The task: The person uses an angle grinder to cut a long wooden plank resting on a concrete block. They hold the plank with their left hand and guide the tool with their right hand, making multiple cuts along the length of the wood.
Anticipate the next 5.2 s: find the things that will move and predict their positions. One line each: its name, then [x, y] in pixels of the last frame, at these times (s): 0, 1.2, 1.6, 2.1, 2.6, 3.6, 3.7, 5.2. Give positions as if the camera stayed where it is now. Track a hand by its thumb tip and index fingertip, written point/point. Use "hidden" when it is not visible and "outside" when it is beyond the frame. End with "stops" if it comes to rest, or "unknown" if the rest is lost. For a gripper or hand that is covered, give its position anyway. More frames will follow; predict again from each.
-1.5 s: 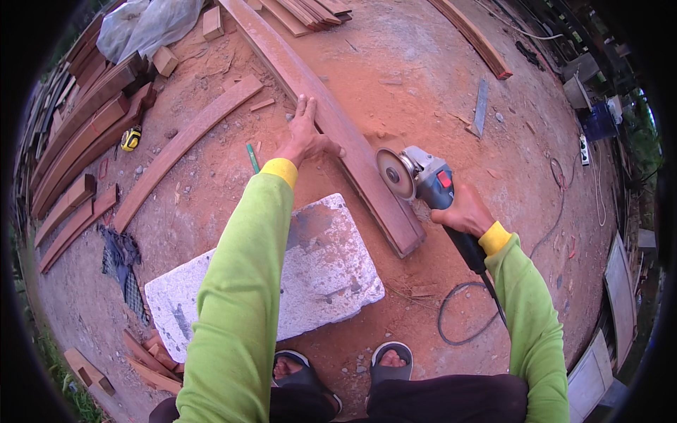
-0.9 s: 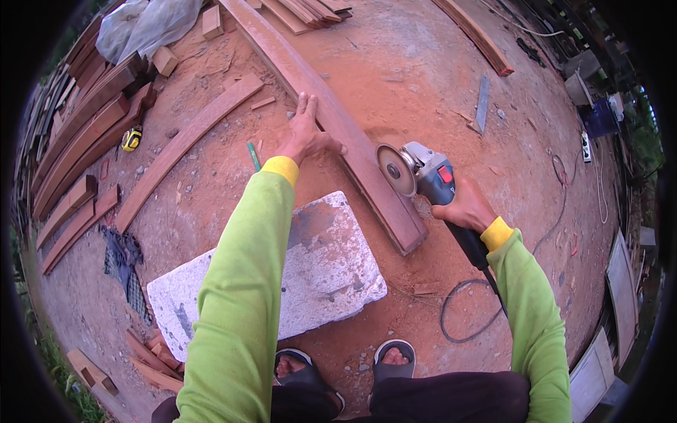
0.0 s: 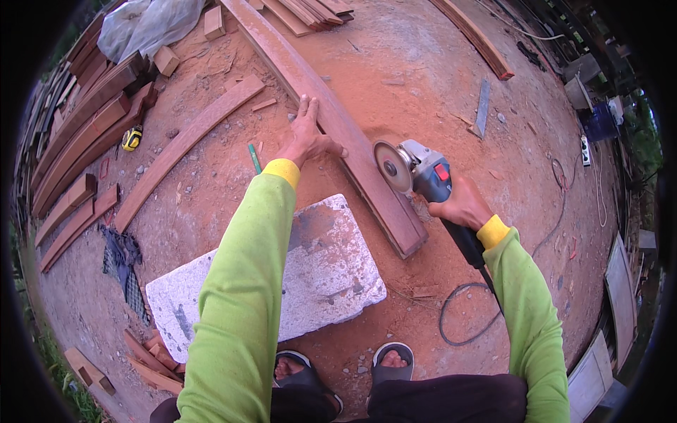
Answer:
angle grinder: [429, 176] [440, 194] [437, 187] [431, 178] [427, 172] [425, 166] [425, 166] [419, 155]
right hand: [434, 207]/[442, 182] [444, 226]/[452, 200] [441, 220]/[450, 197] [435, 211]/[443, 187] [432, 204]/[440, 183] [428, 198]/[436, 176] [428, 198]/[436, 176] [422, 190]/[432, 168]

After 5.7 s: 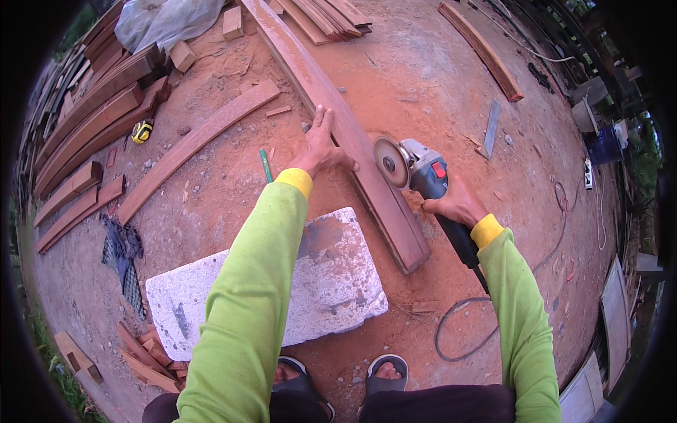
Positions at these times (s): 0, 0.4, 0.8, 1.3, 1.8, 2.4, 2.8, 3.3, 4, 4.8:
angle grinder: [427, 172] [433, 180] [469, 176] [542, 214] [518, 230] [512, 263] [484, 275] [469, 279] stops
long reddish wooden plank: [331, 112] [334, 112] [329, 108] [331, 106] [320, 99] [323, 116] [325, 111] stops
left hand: [353, 168]/[325, 111] [353, 167]/[326, 110] [350, 165]/[323, 105] [285, 196]/[275, 174] [321, 120]/[301, 79] [317, 131]/[302, 86] [319, 128]/[304, 85] [320, 126]/[306, 92] [320, 124]/[306, 88] [321, 124]/[305, 86]
right hand: [430, 207]/[439, 184] [432, 214]/[441, 192] [467, 213]/[479, 192] [530, 246]/[545, 227] [509, 258]/[522, 242] [505, 288]/[519, 273] [478, 302]/[496, 281] [468, 303]/[483, 283] stops

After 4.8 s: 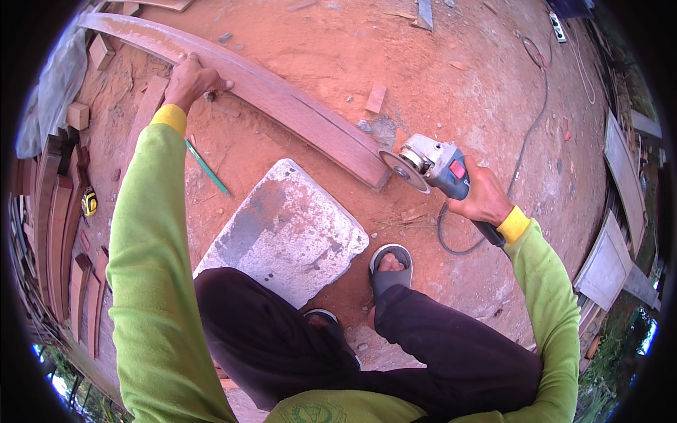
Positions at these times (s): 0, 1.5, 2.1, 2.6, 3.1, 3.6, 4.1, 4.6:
angle grinder: [446, 170] [436, 157] [433, 153] [431, 153] [434, 154] [427, 147] [423, 141] [426, 129]
right hand: [455, 199]/[464, 170] [447, 186]/[456, 155] [444, 182]/[453, 152] [445, 181]/[451, 146] [447, 183]/[454, 151] [439, 176]/[448, 143] [436, 170]/[445, 139] [436, 161]/[443, 128]

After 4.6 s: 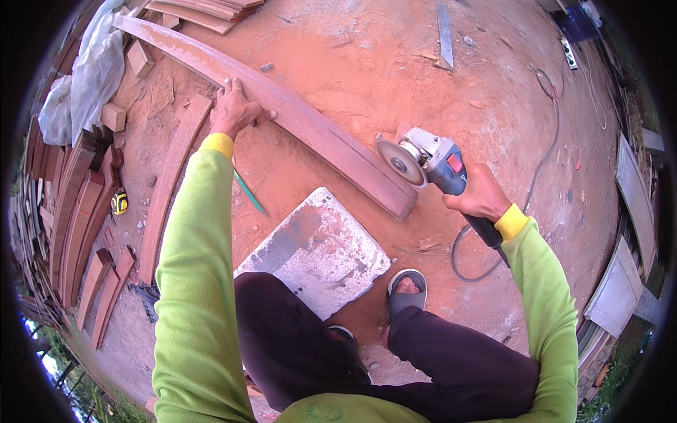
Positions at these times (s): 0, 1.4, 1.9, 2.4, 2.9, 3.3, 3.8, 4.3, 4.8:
angle grinder: [444, 166] [459, 112] [440, 121] [426, 120] [401, 128] [399, 134] [398, 135] [397, 134] [392, 129]
long reddish wooden plank: [266, 96] [217, 66] [225, 72] [233, 80] [232, 77] stops
left hand: [268, 116]/[231, 81] [171, 135]/[185, 141] [223, 53]/[195, 80] [223, 59]/[198, 75] [220, 60]/[218, 67] stops
right hand: [452, 194]/[459, 165] [453, 144]/[467, 117] [437, 147]/[447, 122] [421, 147]/[431, 119] [405, 157]/[412, 122] [403, 162]/[412, 131] [404, 162]/[414, 134] [403, 160]/[413, 131] [397, 156]/[407, 126]

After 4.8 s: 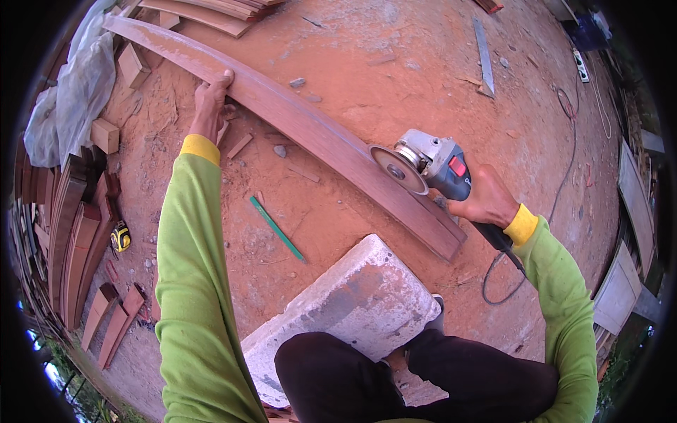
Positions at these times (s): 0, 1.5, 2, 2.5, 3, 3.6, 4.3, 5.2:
angle grinder: [446, 169] [437, 159] [435, 155] [433, 152] [430, 149] [424, 144] [419, 139] [414, 134]
right hand: [453, 202]/[460, 166] [445, 192]/[450, 156] [444, 188]/[446, 148] [441, 184]/[444, 146] [437, 184]/[438, 143] [433, 177]/[436, 141] [431, 172]/[430, 137] [427, 169]/[431, 135]

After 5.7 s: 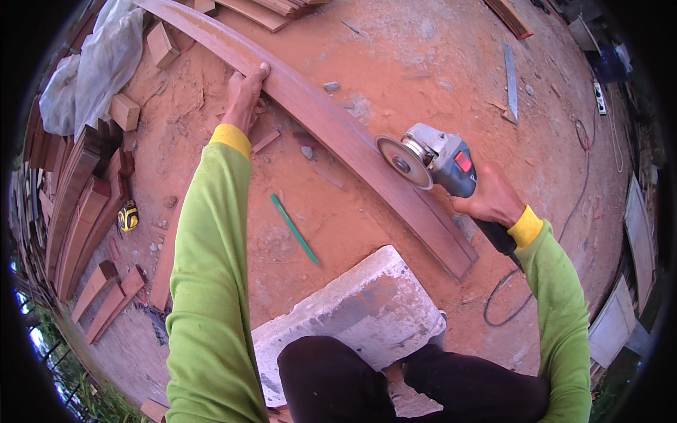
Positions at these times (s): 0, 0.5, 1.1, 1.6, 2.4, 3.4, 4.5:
angle grinder: [451, 165] [459, 173] [449, 160] [444, 153] [436, 144] [431, 139] [426, 132]
right hand: [458, 200]/[465, 166] [463, 205]/[470, 170] [457, 193]/[459, 163] [450, 187]/[454, 152] [446, 180]/[449, 146] [438, 174]/[444, 138] [436, 166]/[439, 134]

